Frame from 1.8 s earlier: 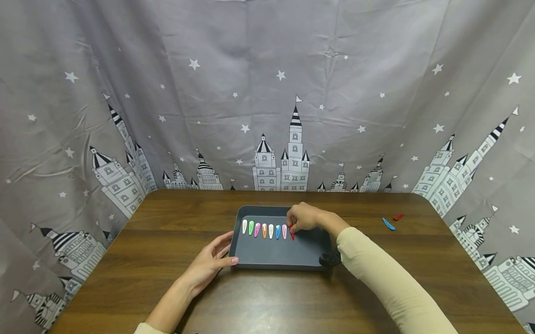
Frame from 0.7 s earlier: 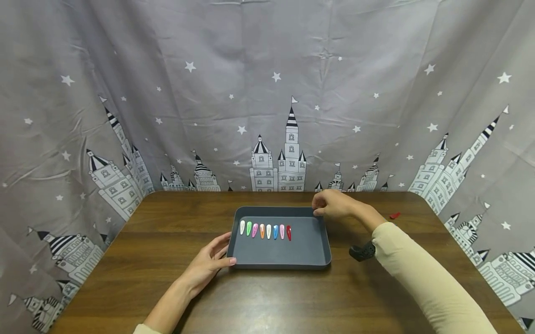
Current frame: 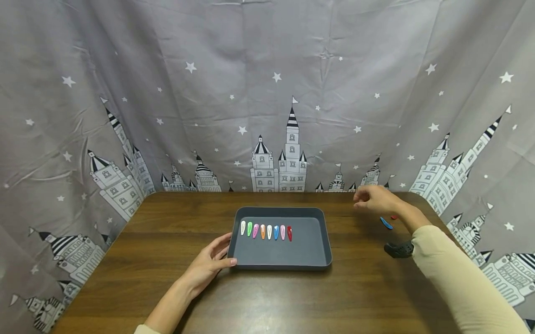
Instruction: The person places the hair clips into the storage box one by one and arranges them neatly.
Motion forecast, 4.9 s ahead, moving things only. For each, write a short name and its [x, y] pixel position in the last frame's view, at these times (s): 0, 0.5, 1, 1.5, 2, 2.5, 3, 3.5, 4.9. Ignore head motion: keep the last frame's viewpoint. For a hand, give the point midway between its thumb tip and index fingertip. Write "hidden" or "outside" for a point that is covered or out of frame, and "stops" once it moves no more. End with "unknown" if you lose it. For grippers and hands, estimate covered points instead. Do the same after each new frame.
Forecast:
blue hair clip: [386, 224] [386, 223] [385, 222] [388, 223] [380, 213] [359, 208] [331, 213] [309, 220] [296, 233]
right hand: [344, 204] [369, 215] [378, 225] [380, 225] [371, 214] [347, 208] [322, 210] [301, 217] [287, 229]

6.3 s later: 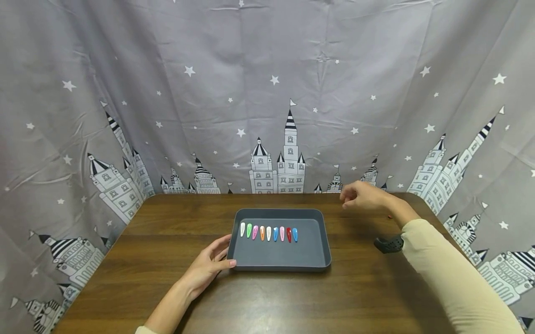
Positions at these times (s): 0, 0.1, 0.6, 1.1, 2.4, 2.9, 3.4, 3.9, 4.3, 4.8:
red hair clip: [390, 217] [390, 217] [390, 217] [393, 216] [385, 211] [370, 213] [342, 214] [320, 222] [303, 228] [300, 233]
right hand: [332, 204] [336, 203] [361, 203] [381, 212] [375, 214] [357, 212] [331, 213] [310, 218] [295, 224] [292, 230]

